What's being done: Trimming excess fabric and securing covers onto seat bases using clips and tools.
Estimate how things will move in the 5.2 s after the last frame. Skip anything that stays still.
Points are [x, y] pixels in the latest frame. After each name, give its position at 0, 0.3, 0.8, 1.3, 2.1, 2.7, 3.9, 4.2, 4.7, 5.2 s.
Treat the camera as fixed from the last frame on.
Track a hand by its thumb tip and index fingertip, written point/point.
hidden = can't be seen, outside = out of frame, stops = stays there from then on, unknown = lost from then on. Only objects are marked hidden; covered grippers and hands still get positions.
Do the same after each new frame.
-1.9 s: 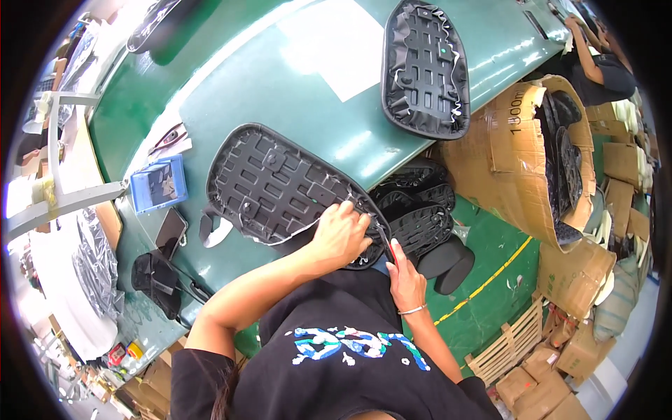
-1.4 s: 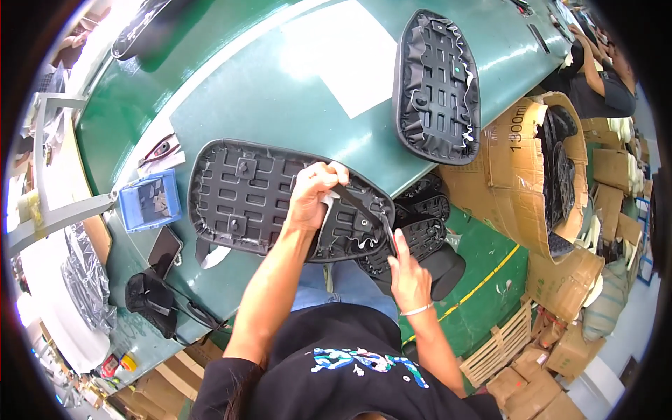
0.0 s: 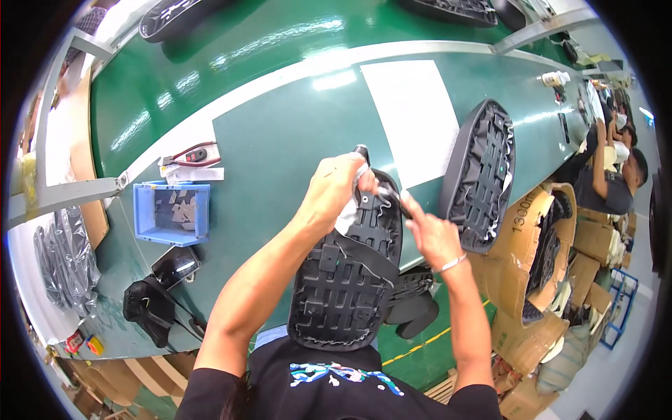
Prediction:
black seat with ribbed base: [346, 262] [339, 234] [337, 252] [247, 31] [242, 35] [242, 35] hidden hidden hidden hidden
black seat with ribbed base: [452, 8] [452, 8] [452, 8] [452, 8] [354, 175] [459, 261] hidden hidden hidden hidden
red utility knife: [401, 205] [403, 214] [405, 227] [429, 32] [520, 186] hidden [220, 284] [187, 266] [221, 268] [252, 256]
clear plastic blade case: [194, 174] [194, 174] [194, 174] [194, 174] [194, 174] [194, 174] [194, 174] [194, 174] [194, 174] [223, 166]
black and white fabric strip: [352, 226] [473, 222] hidden hidden hidden hidden hidden hidden hidden hidden
left hand: [359, 155]/[365, 182] [468, 238]/[463, 251] [311, 206]/[292, 187] [183, 49]/[152, 39] [330, 143]/[313, 129] [436, 296]/[437, 278] [192, 269]/[225, 261] [153, 274]/[183, 254] [207, 250]/[234, 248] [253, 232]/[243, 225]
right hand: [410, 224]/[406, 193] [396, 276]/[411, 246] [391, 230]/[397, 225] [412, 31]/[422, 26] [503, 185]/[503, 188] [510, 293]/[518, 282] [243, 290]/[249, 293] [223, 269]/[244, 273] [203, 208]/[192, 200] [245, 179]/[242, 166]

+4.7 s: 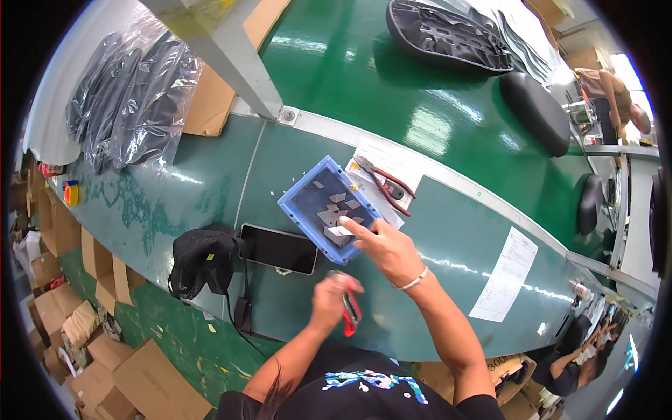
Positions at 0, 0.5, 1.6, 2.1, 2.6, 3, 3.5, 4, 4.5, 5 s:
black seat with ribbed base: [449, 37] [449, 37] [436, 27] [493, 272] [492, 318] stops
black padded seat: [534, 112] [534, 112] [534, 112] [534, 112] [503, 88] [524, 148] [507, 235] stops
red utility knife: [348, 304] [364, 303] [371, 307] stops
clear plastic blade case: [378, 202] [375, 201] [369, 288] [359, 294] [342, 305] [367, 292] [396, 331] [375, 347] [344, 296] [316, 271]
long snap-off blade: hidden hidden hidden hidden hidden hidden hidden [398, 355] [421, 309] [378, 302]
left hand: [339, 277]/[354, 286] [370, 280]/[363, 267] [372, 289]/[374, 288] [363, 294]/[365, 292] [342, 304]/[343, 304] [371, 296]/[372, 292] [397, 338]/[394, 334] [382, 359]/[374, 348] [360, 302]/[348, 291] [380, 315]/[384, 310]
right hand: [363, 242]/[357, 225] [385, 229]/[394, 220] [438, 47]/[439, 54] [534, 246]/[532, 245] [552, 126]/[541, 134] [553, 208]/[549, 209] [418, 334]/[424, 326] [415, 353]/[416, 347] [445, 309]/[444, 314] [392, 336]/[391, 329]

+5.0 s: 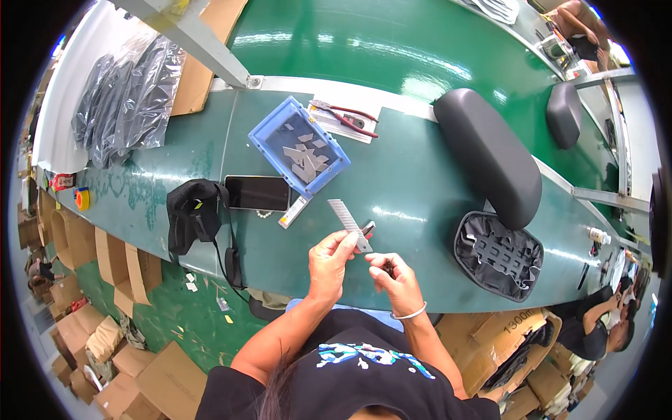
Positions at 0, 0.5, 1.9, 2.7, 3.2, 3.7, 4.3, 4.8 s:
black seat with ribbed base: [564, 114] [564, 114] [564, 114] [564, 114] [564, 114] [564, 114] [534, 83] [466, 86]
red utility knife: [360, 235] [360, 235] [353, 242] [344, 242] [380, 261] [477, 214] [530, 123] [485, 174]
long snap-off blade: [350, 225] [368, 242] [428, 244] [375, 293] hidden hidden hidden hidden
left hand: [353, 238]/[358, 234] [368, 257]/[374, 253] [358, 248]/[343, 232] [338, 236]/[353, 226] [372, 262]/[385, 246] [450, 242]/[447, 217] [402, 211]/[397, 194] [350, 133]/[368, 130]
right hand: [374, 264]/[373, 259] [373, 274]/[371, 274] [429, 273]/[414, 283] [392, 316]/[387, 330] [399, 283]/[403, 259] [480, 223]/[469, 215] [540, 109]/[536, 110] [496, 185]/[498, 167]

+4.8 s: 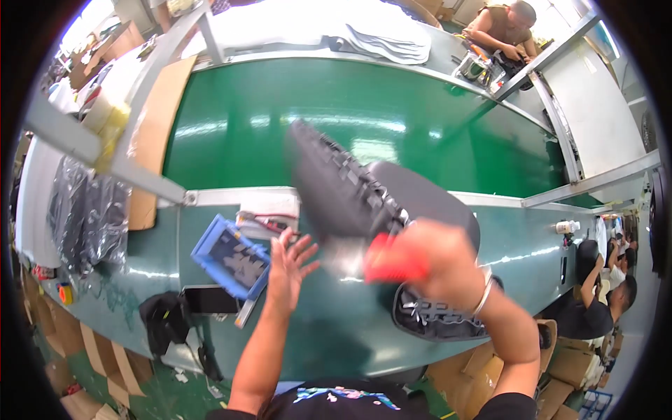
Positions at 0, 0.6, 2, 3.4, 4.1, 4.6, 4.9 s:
black seat with ribbed base: [344, 189] [343, 323] [336, 352] [311, 355] [317, 342] [317, 341] [317, 330]
red utility knife: [391, 258] [394, 367] [369, 333] [364, 360] [370, 368] [391, 390] [294, 357]
black and white fabric strip: hidden hidden hidden [331, 359] [352, 355] [354, 373] [356, 385]
left hand: [273, 241]/[294, 229] [316, 315]/[290, 288] [355, 333]/[350, 334] [316, 359]/[303, 365] [351, 364]/[338, 366] [348, 378]/[342, 371] [287, 350]/[309, 352]
right hand: [400, 268]/[396, 254] [375, 375]/[393, 360] [383, 349]/[374, 331] [372, 374]/[366, 357] [375, 385]/[376, 367] [385, 399]/[398, 384] [329, 356]/[329, 343]

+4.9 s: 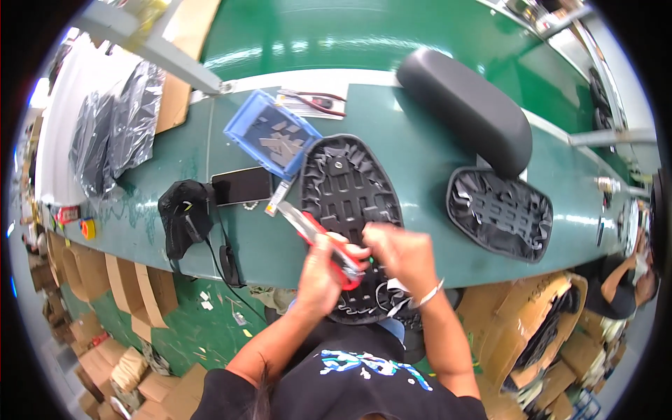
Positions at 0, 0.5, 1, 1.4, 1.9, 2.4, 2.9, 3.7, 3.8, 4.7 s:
black seat with ribbed base: [353, 226] [353, 226] [353, 226] [353, 226] [353, 226] [353, 226] [353, 226] [376, 257] [377, 255] [388, 260]
red utility knife: [326, 244] [285, 232] [320, 238] [324, 243] [285, 244] [295, 226] [450, 261] [374, 351] [364, 354] [440, 306]
red-handled cutting pliers: [311, 101] [311, 102] [351, 210] [355, 224] [310, 197] [378, 103] [379, 130] stops
black and white fabric strip: [396, 295] [396, 295] [396, 295] [396, 295] [396, 295] [396, 295] [400, 284] [411, 287] [395, 307] [392, 274]
left hand: [318, 234]/[344, 239] [293, 238]/[296, 233] [327, 262]/[331, 241] [329, 266]/[332, 257] [286, 249]/[301, 249] [300, 229]/[312, 228] [339, 210]/[296, 184] [432, 253]/[422, 247] [441, 269]/[432, 252] [416, 253]/[414, 253]
right hand: [370, 238]/[370, 224] [317, 109]/[319, 102] [357, 232]/[353, 211] [356, 245]/[365, 236] [308, 213]/[312, 223] [367, 122]/[387, 117] [431, 269]/[444, 251] [384, 337]/[390, 332] [376, 350]/[378, 341] [430, 318]/[450, 300]

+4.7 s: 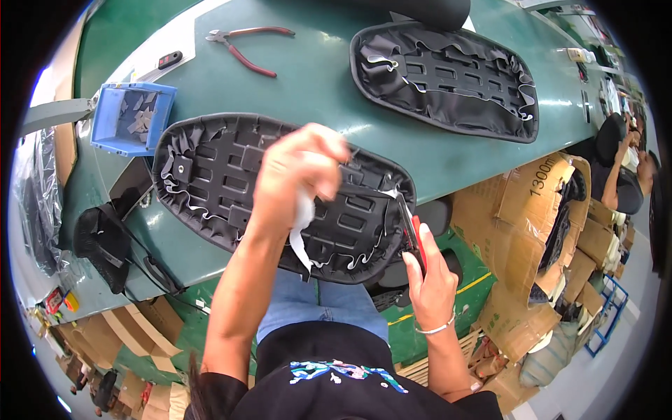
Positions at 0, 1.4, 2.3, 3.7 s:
black seat with ribbed base: [284, 196] [278, 182] [279, 168] [295, 200]
red utility knife: [414, 236] [421, 221] [415, 227] [383, 153]
black and white fabric strip: [304, 215] [360, 131] [378, 141] [331, 136]
left hand: [325, 170]/[323, 170] [394, 183]/[380, 172] [369, 171]/[364, 166] [351, 109]/[324, 79]
right hand: [406, 256]/[426, 224] [415, 234]/[428, 207] [412, 243]/[425, 210] [377, 183]/[389, 136]

